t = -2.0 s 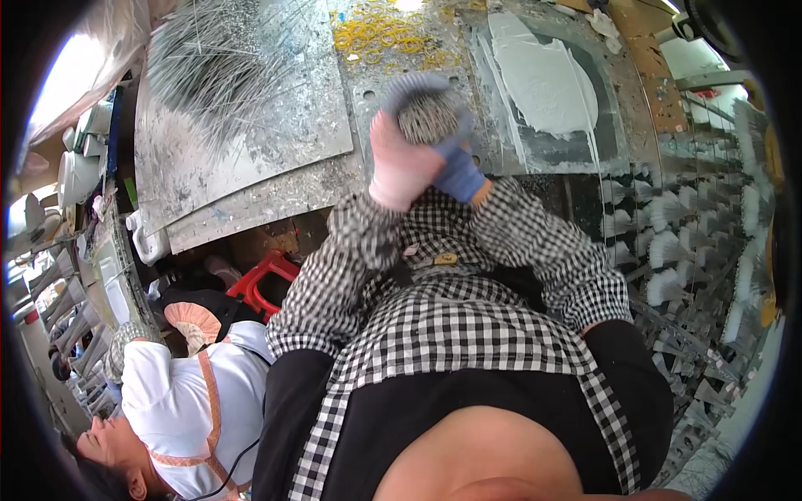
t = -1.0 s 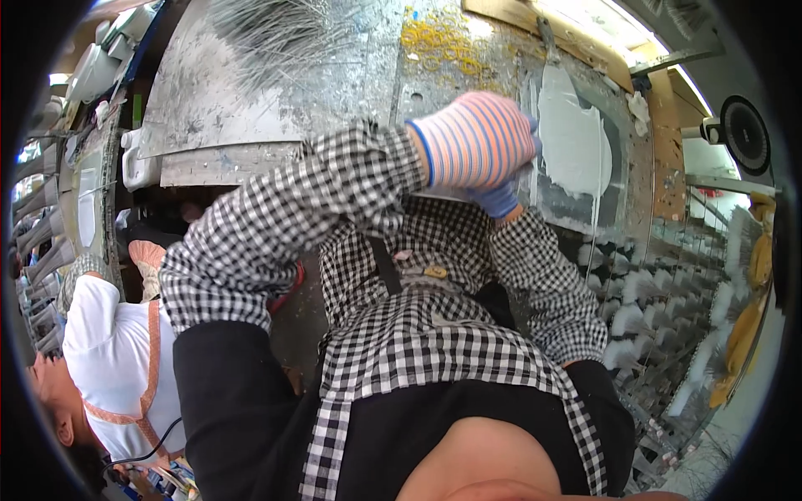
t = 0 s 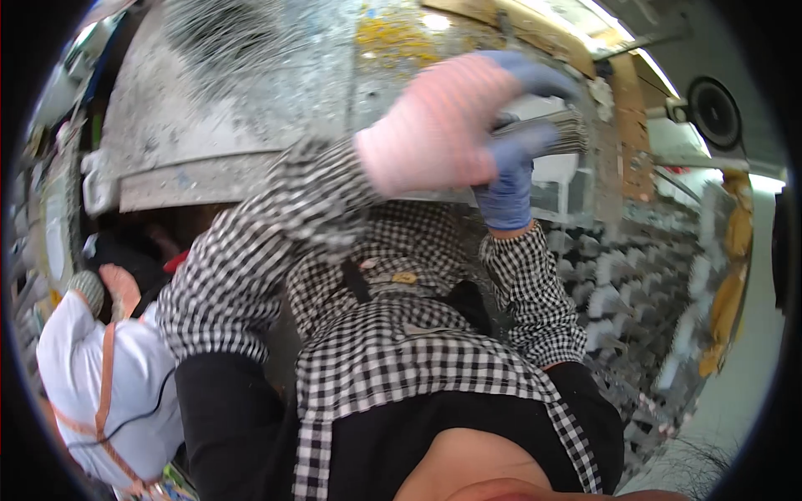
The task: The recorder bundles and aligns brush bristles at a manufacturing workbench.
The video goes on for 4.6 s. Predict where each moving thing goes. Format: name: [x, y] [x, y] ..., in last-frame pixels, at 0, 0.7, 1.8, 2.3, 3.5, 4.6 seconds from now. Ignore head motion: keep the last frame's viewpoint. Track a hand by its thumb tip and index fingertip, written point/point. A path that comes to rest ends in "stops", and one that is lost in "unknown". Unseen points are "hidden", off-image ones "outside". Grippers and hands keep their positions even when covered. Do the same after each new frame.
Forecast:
bundle of grey bristles: [541, 135] [628, 161] hidden hidden hidden [463, 137]
left hand: [540, 131]/[566, 88] [608, 136]/[642, 91] [578, 161]/[583, 150] [584, 162]/[589, 151] [591, 167]/[592, 155] [487, 136]/[493, 107]
right hand: [498, 143]/[483, 126] [589, 136]/[600, 122] unknown

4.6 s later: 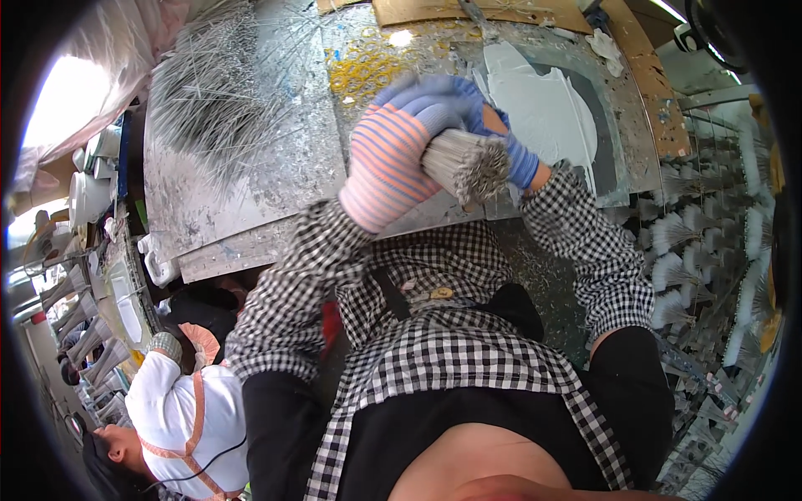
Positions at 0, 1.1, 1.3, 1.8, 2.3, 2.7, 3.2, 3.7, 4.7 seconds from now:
bundle of grey bristles: [454, 159] [335, 105] [364, 115] [400, 157] [408, 195] [365, 250] [334, 292] [340, 288] [339, 287]
left hand: [469, 154]/[464, 127] [378, 108]/[366, 102] [413, 131]/[400, 120] [448, 185]/[437, 160] [456, 212]/[449, 186] [389, 250]/[375, 221] [319, 292]/[331, 278] [322, 288]/[337, 272] [309, 293]/[325, 276]
right hand: [443, 133]/[443, 81] [446, 109]/[409, 118] [454, 110]/[426, 81] [442, 97]/[414, 84] [447, 135]/[404, 109] [313, 260]/[273, 223] [395, 198]/[395, 189] [400, 201]/[396, 192] [393, 203]/[392, 194]

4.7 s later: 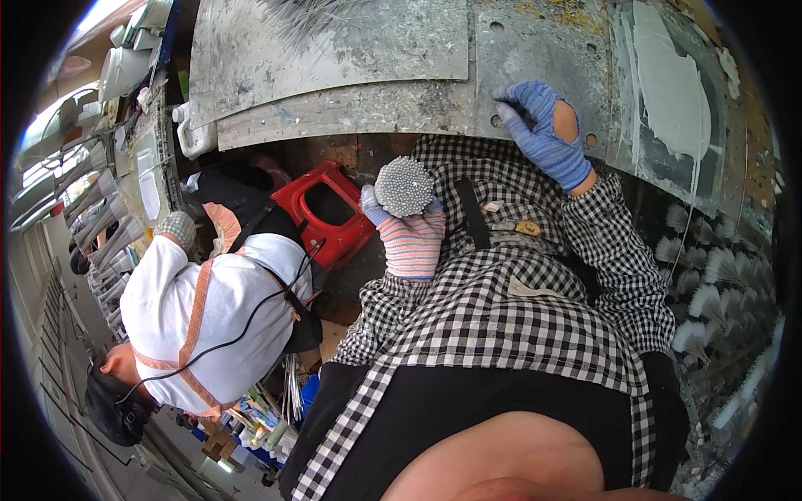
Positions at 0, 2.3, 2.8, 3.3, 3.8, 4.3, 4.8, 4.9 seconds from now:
bundle of grey bristles: [405, 188] [713, 230] [726, 235] [752, 153] [746, 119] [751, 127] [733, 108] [725, 93]
left hand: [368, 188]/[391, 172] [751, 243]/[761, 227] [760, 248]/[762, 227] unknown
right hand: [505, 108]/[504, 98] [771, 209]/[774, 212] unknown

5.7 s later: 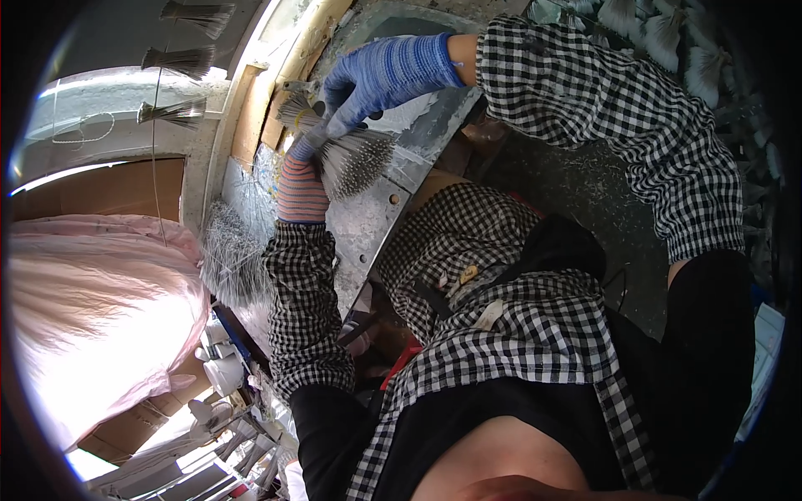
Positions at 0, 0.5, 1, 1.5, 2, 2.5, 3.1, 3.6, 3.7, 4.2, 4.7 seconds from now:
bundle of grey bristles: [336, 148] [335, 126] [335, 116] [328, 103] [327, 103] [326, 95] [324, 85] [326, 102] [326, 111] [304, 152] [305, 148]
single grey bristle: hidden hidden hidden hidden hidden hidden hidden [380, 96] [382, 96] [375, 140] [384, 141]
left hand: [319, 128]/[334, 109] [337, 131]/[331, 84] [345, 126]/[332, 81] [346, 115]/[313, 73] [341, 116]/[315, 67] [348, 109]/[320, 65] [336, 93]/[310, 46] [350, 97]/[333, 68] [359, 109]/[338, 83] [336, 147]/[317, 128] [344, 150]/[323, 126]
right hand: [334, 136]/[346, 115] [368, 141]/[362, 113] [386, 123]/[372, 110] [375, 123]/[372, 105] [380, 100]/[374, 88] [387, 106]/[384, 93] [389, 101]/[385, 80] [409, 99]/[404, 77] [415, 101]/[407, 79] [420, 117]/[410, 106] [425, 136]/[415, 123]

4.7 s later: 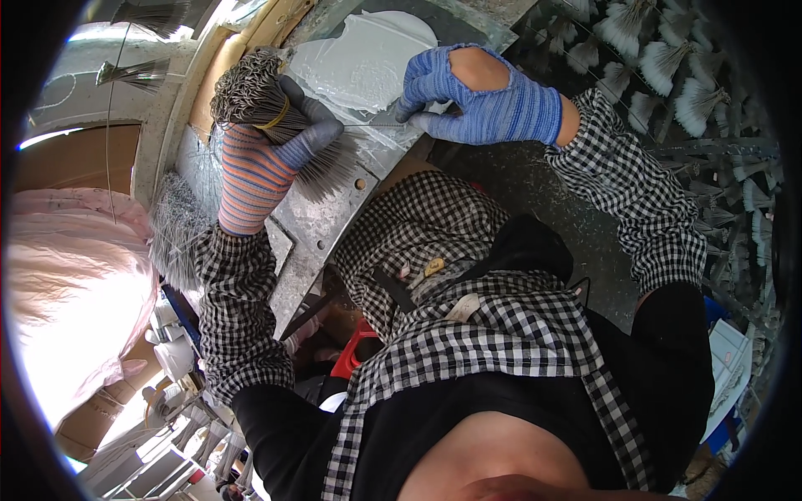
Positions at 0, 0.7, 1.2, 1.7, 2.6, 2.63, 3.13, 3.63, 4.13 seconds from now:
bundle of grey bristles: [286, 123] [270, 135] [298, 189] [328, 205] [293, 226] [291, 227] [236, 267] [324, 215] [447, 231]
single grey bristle: [373, 124] [393, 110] hidden hidden hidden hidden hidden hidden hidden
left hand: [331, 130]/[309, 99] [307, 136]/[284, 107] [318, 191]/[312, 169] [341, 209]/[339, 187] [300, 240]/[290, 221] [297, 241]/[286, 222] [242, 256]/[220, 255] [350, 292]/[286, 250] [429, 245]/[438, 208]
right hand: [420, 125]/[410, 110] [461, 96]/[460, 76] [644, 171]/[642, 169] [658, 122]/[670, 120] [482, 143]/[483, 135] [478, 146]/[483, 139] [374, 225]/[398, 231] [324, 270]/[332, 243] [445, 265]/[424, 237]

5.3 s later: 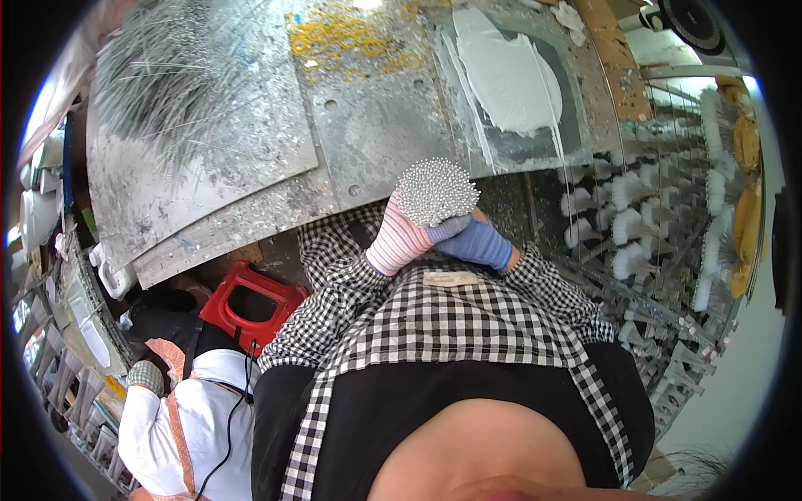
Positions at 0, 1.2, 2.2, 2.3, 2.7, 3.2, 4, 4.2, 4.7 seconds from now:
bundle of grey bristles: [435, 194] [270, 41] [100, 27] hidden [114, 16] hidden hidden outside outside
left hand: [471, 228]/[470, 197] [296, 25]/[284, 2] unknown
right hand: [427, 240]/[420, 207] outside unknown

